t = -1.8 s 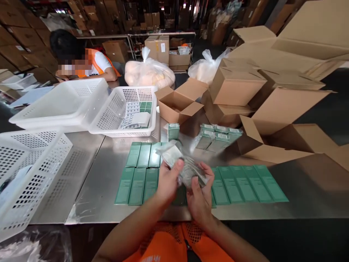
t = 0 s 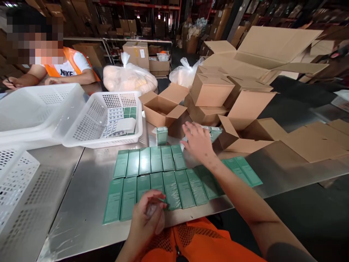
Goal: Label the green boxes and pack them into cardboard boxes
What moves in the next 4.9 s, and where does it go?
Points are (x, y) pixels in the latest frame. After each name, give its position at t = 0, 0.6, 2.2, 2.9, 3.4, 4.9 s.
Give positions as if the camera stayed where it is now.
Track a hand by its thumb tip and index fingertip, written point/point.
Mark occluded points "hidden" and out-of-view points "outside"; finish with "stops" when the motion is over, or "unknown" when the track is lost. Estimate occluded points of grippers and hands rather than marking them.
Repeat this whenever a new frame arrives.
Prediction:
small green box: (191, 140) (186, 174) (199, 198) (204, 174) (191, 177) (186, 154)
left hand: (164, 204)/(162, 196) (181, 159)/(181, 155) (183, 161)/(179, 168) (189, 177)/(188, 181) unknown
right hand: (181, 141)/(179, 129) (189, 178)/(194, 160) (214, 206)/(193, 184) (205, 189)/(207, 155) (187, 190)/(201, 180) (185, 150)/(183, 145)

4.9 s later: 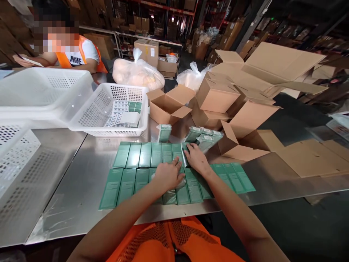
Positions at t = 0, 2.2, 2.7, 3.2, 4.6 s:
small green box: (204, 143) (209, 182) (217, 192) (217, 153) (199, 153)
crumpled clear plastic wrappers: hidden (200, 206) (205, 207) (206, 217) (166, 222)
left hand: (184, 174)/(182, 162) (202, 175)/(208, 173) (210, 191)/(200, 201) (197, 225)/(180, 221) (183, 232)/(170, 226)
right hand: (186, 149)/(184, 144) (210, 198)/(220, 189) (226, 168)/(218, 170) (228, 136)/(233, 137) (193, 112)/(196, 115)

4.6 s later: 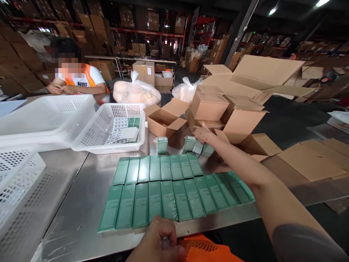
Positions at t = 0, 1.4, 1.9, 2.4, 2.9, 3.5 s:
small green box: (200, 144) (190, 179) (185, 182) (185, 192) (187, 194) (198, 186)
crumpled clear plastic wrappers: (165, 242) (177, 187) hidden hidden hidden (190, 204)
left hand: (183, 253)/(170, 247) (177, 167)/(179, 167) (189, 187)/(187, 179) (190, 200)/(187, 186) (185, 202)/(181, 192) (186, 196)/(188, 197)
right hand: (187, 125)/(190, 127) (192, 178)/(188, 161) (195, 186)/(188, 178) (182, 201)/(181, 188) (185, 200)/(184, 185) (213, 168)/(197, 170)

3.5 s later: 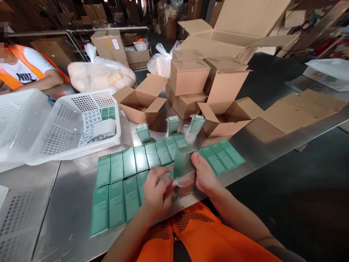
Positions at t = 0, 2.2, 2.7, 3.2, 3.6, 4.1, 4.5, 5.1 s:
small green box: (184, 167) (191, 141) stops
small green box: (196, 126) (175, 174) (177, 173) (192, 185) (190, 178) (187, 143) (185, 149) (202, 139)
crumpled clear plastic wrappers: (176, 189) (163, 193) (175, 199) (188, 199) (180, 199) (181, 189) (182, 195) (174, 226)
left hand: (171, 182)/(174, 183) (156, 171)/(160, 165) (168, 177)/(170, 166) (197, 201)/(191, 192) (193, 199)/(185, 200) (183, 177)/(181, 176) (180, 177)/(179, 185) (163, 251)/(153, 248)
right hand: (196, 148)/(181, 151) (169, 183)/(171, 162) (177, 179)/(178, 167) (197, 163)/(192, 170) (208, 164)/(195, 159) (194, 120)/(187, 126) (197, 122)/(186, 128) (192, 128)/(193, 127)

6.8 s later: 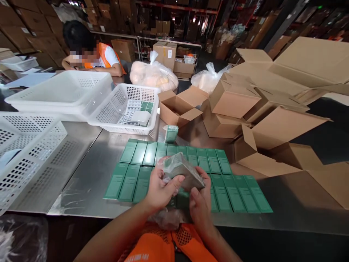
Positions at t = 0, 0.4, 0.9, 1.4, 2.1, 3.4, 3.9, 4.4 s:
small green box: (184, 172) (191, 188) (185, 169) (187, 165) (191, 165) (237, 154) (234, 163) (233, 163)
crumpled clear plastic wrappers: (166, 218) (166, 218) (166, 218) (176, 196) hidden hidden hidden hidden
crumpled clear plastic wrappers: hidden hidden hidden hidden hidden (174, 181) (168, 213) (165, 225)
left hand: (184, 174)/(175, 162) (186, 192)/(187, 182) (180, 174)/(182, 161) (179, 205)/(176, 165) (177, 167)/(187, 158) (160, 172)/(164, 176) (176, 210)/(162, 213) (168, 212)/(173, 201)
right hand: (196, 185)/(200, 168) (209, 195)/(203, 200) (181, 197)/(178, 188) (185, 201)/(185, 205) (184, 169)/(186, 154) (255, 138)/(238, 143) (232, 147)/(233, 149) (189, 138)/(190, 125)

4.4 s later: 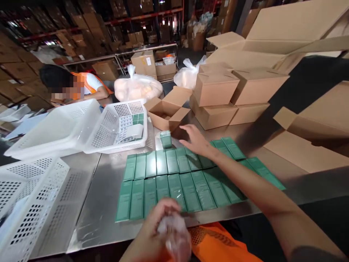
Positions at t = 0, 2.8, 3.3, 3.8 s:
small green box: (166, 139) (164, 161) (160, 158) (167, 166)
crumpled clear plastic wrappers: (174, 234) hidden hidden (158, 181)
right hand: (182, 139)/(180, 127) (167, 181)/(168, 170) (164, 178)/(164, 165) (170, 176)/(173, 169)

